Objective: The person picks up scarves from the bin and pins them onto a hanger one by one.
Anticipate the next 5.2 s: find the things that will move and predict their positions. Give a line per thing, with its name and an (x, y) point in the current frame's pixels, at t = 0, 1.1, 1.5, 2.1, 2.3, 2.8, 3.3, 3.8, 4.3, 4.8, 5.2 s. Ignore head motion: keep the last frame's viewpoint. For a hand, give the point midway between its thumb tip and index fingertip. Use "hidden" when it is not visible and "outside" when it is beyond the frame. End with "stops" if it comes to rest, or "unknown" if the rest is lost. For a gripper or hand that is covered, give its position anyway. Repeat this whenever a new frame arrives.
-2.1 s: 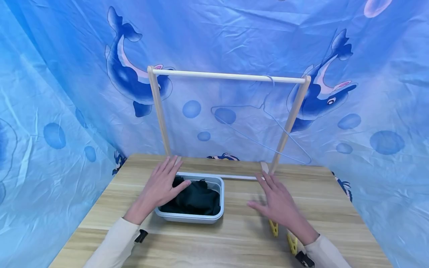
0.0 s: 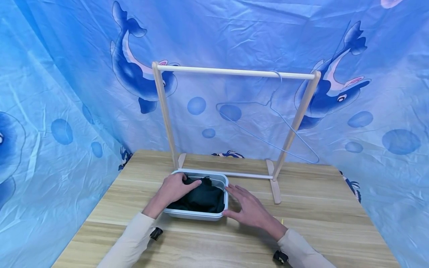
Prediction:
dark green scarf: (198, 196) (199, 196) (199, 196) (199, 196) (199, 195) (198, 192) (197, 189) (195, 185) (192, 182) (188, 177) (186, 174)
left hand: (189, 186) (190, 184) (188, 183) (189, 189) (189, 188) (189, 182) (187, 178) (184, 172) (179, 164) (173, 158) (170, 155)
right hand: (220, 201) (220, 201) (220, 201) (220, 201) (220, 200) (220, 201) (220, 201) (220, 201) (220, 200) (224, 197) (231, 189)

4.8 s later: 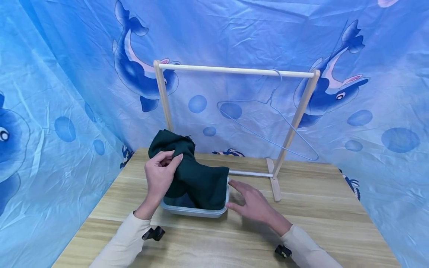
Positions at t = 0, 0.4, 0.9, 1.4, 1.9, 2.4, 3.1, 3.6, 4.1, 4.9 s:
dark green scarf: (190, 173) (188, 171) (190, 170) (195, 171) (200, 172) (202, 173) (203, 173) (203, 173) (203, 172) (205, 181)
light blue wire hanger: (267, 116) (267, 116) (267, 116) (267, 116) (267, 116) (267, 117) (268, 115) (272, 108) (272, 106) (246, 135)
left hand: (175, 154) (171, 152) (174, 151) (181, 153) (187, 154) (190, 155) (190, 155) (191, 155) (190, 153) (191, 156)
right hand: (224, 194) (232, 185) (253, 162) (277, 134) (287, 123) (286, 124) (289, 119) (294, 110) (296, 110) (269, 142)

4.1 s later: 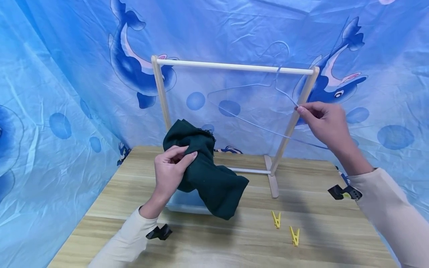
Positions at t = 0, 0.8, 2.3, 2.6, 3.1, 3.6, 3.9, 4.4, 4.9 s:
dark green scarf: (202, 170) (204, 179) (209, 176) (209, 176) (208, 179) (211, 180) stops
light blue wire hanger: (271, 103) (246, 133) (222, 150) (221, 151) (222, 151) (219, 156) stops
left hand: (188, 151) (190, 154) (193, 151) (195, 151) (194, 152) (195, 150) (197, 149) (197, 146) (198, 143)
right hand: (296, 108) (268, 140) (242, 158) (242, 159) (243, 158) (241, 163) (240, 166) (240, 168) (240, 164)

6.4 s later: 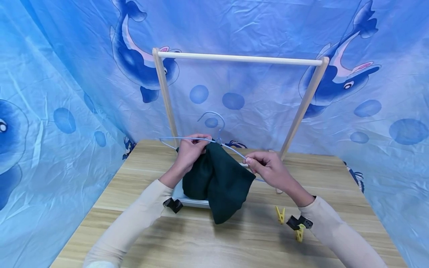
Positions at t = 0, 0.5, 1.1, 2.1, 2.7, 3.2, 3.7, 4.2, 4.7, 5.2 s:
left hand: (206, 138) (207, 146) (214, 152) (201, 139) (204, 140) (206, 145) (207, 154) (218, 160) (220, 166) (211, 145)

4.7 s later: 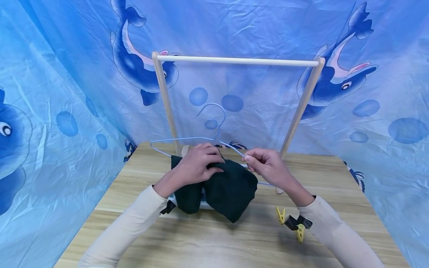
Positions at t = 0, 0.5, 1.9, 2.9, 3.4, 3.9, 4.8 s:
dark green scarf: (217, 185) (213, 175) (215, 179) (214, 177) (216, 179) (212, 176) (212, 176)
light blue wire hanger: (215, 154) (215, 153) (212, 143) (216, 141) (214, 143) (213, 148) (214, 144)
left hand: (219, 167) (210, 147) (216, 160) (171, 158) (182, 167) (179, 153) (164, 151)
right hand: (242, 160) (241, 161) (238, 149) (242, 148) (242, 149) (241, 153) (243, 149)

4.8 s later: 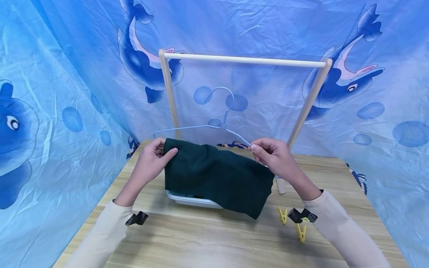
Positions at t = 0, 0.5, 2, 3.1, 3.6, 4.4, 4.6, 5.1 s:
light blue wire hanger: (220, 143) (221, 142) (211, 148) (216, 141) (211, 146) (211, 143) (211, 144) (217, 140)
left hand: (169, 149) (167, 150) (217, 147) (224, 170) (218, 158) (222, 165) (218, 165) (214, 166)
right hand: (248, 149) (249, 148) (241, 156) (243, 148) (240, 153) (241, 150) (241, 151) (245, 147)

